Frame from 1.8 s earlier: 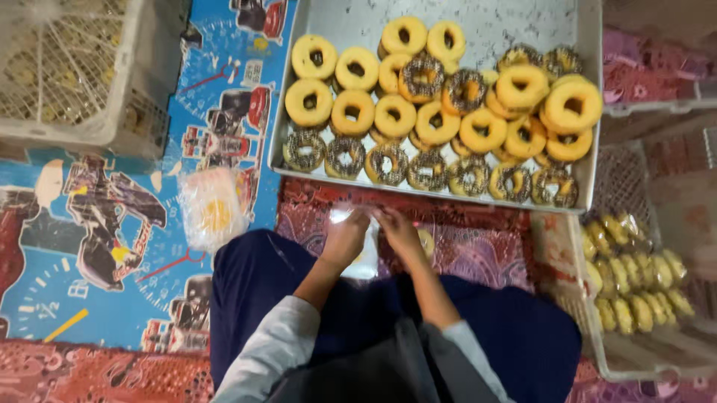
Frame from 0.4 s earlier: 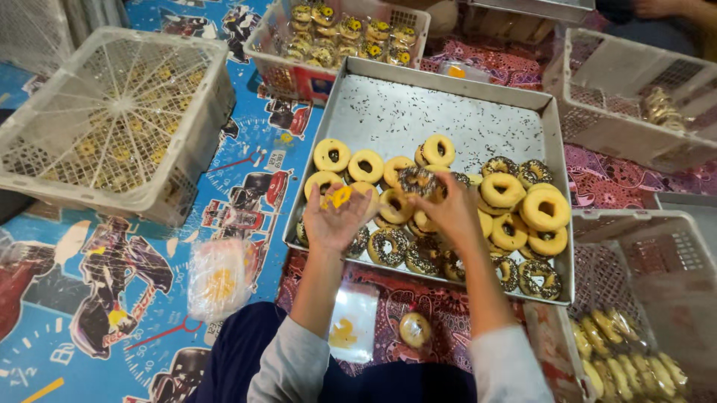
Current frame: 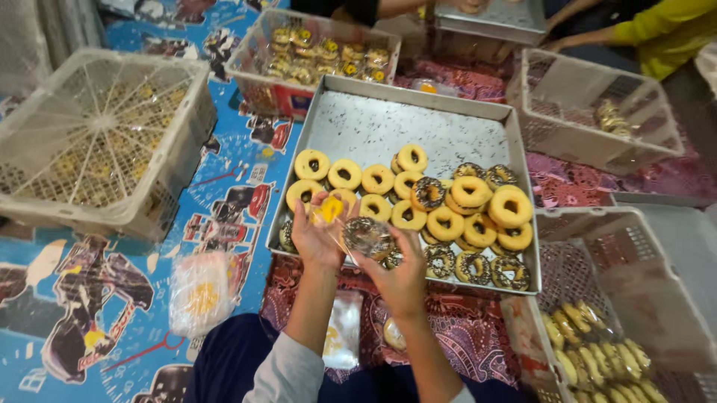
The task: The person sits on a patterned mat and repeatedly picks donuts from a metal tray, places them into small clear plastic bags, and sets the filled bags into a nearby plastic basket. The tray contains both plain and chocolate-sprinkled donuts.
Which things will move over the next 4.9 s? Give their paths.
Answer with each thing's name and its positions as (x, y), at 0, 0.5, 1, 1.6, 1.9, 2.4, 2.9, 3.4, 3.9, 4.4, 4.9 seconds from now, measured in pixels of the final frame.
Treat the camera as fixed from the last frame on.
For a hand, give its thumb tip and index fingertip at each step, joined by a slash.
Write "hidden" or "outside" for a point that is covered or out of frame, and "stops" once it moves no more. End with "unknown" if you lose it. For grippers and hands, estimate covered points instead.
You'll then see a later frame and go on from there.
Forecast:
chocolate-sprinkled donut: (366, 236) (355, 257) outside (261, 398) outside (257, 397) (317, 360) (343, 358) (375, 355) stops
chocolate-sprinkled donut: (428, 193) (428, 193) (428, 193) (428, 193) (428, 193) (428, 193) (428, 193) (428, 193) (428, 193) (428, 193) (418, 206)
clear plastic bag with yellow logo: (329, 210) (348, 260) outside (258, 399) outside (253, 396) (317, 359) (343, 357) (375, 355) stops
clear plastic bag with yellow logo: hidden hidden hidden hidden hidden hidden hidden (333, 331) (338, 334) (344, 274) (326, 241)
left hand: (291, 199)/(318, 194) (376, 338)/(322, 272) (247, 396)/(258, 391) (247, 402)/(252, 391) outside/(236, 401) (234, 388)/(239, 386) (303, 385)/(299, 374) (324, 319)/(330, 310) (326, 302)/(321, 281) (339, 268)/(328, 246) (306, 229)/(321, 232)
right hand: (357, 255)/(385, 226) (360, 282)/(379, 244) (278, 390)/(279, 385) (283, 353)/(280, 341) (282, 402)/(289, 363) (276, 368)/(270, 361) (337, 346)/(347, 329) (375, 304)/(393, 288) (350, 322)/(362, 300) (354, 320)/(351, 294) (399, 221)/(435, 205)

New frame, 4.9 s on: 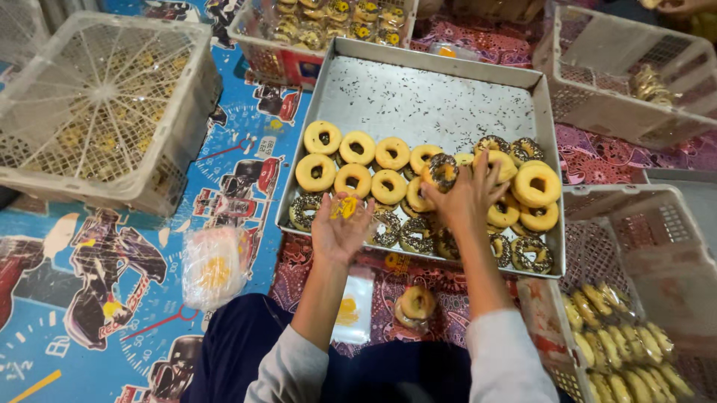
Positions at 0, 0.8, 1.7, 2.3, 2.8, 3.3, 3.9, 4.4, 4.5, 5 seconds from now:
chocolate-sprinkled donut: (417, 302) (417, 302) (417, 302) (417, 302) (417, 302) (417, 302) (417, 302) (414, 307) (414, 306) (561, 307)
chocolate-sprinkled donut: (441, 172) (365, 265) outside (239, 377) (273, 389) (275, 368) (288, 342) (413, 300) (412, 300) (552, 307)
clear plastic bag with yellow logo: (417, 302) (417, 302) (417, 302) (417, 302) (417, 302) (417, 302) (417, 302) (414, 307) (414, 306) (561, 307)
clear plastic bag with yellow logo: (344, 208) (365, 250) (250, 393) (248, 365) (274, 379) (278, 362) (289, 342) (413, 300) (411, 300) (551, 307)
bagged donut: (409, 316) (409, 316) (409, 316) (409, 316) (409, 316) (409, 316) (409, 316) (411, 315) (408, 314) (540, 317)
left hand: (323, 195)/(339, 198) (357, 307)/(329, 257) (238, 365)/(245, 357) (228, 372)/(233, 353) (239, 368)/(248, 362) (240, 354)/(251, 346) (272, 360)/(269, 368) (406, 288)/(398, 287) (399, 294)/(389, 287) (471, 308)/(471, 292)
right hand: (421, 188)/(459, 171) (364, 285)/(384, 237) (246, 391)/(254, 382) (272, 386)/(278, 337) (284, 345)/(281, 349) (294, 327)/(290, 341) (315, 349)/(315, 348) (423, 296)/(429, 297) (419, 296)/(433, 291) (557, 316)/(564, 288)

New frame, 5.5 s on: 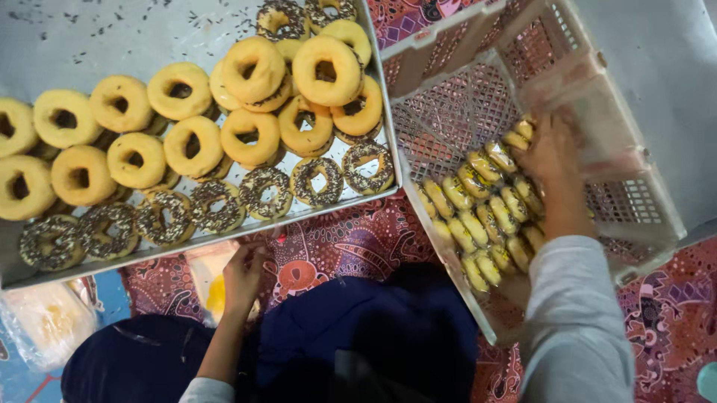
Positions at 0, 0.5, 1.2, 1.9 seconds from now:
clear plastic bag with yellow logo: (218, 282) (207, 288) (224, 281) (200, 402)
left hand: (261, 250)/(261, 243) (241, 249)/(241, 241) (218, 226)/(204, 220) (196, 356)/(194, 340)
right hand: (513, 155)/(537, 111) (451, 152)/(458, 145) (328, 349)/(325, 339) (173, 359)/(159, 324)

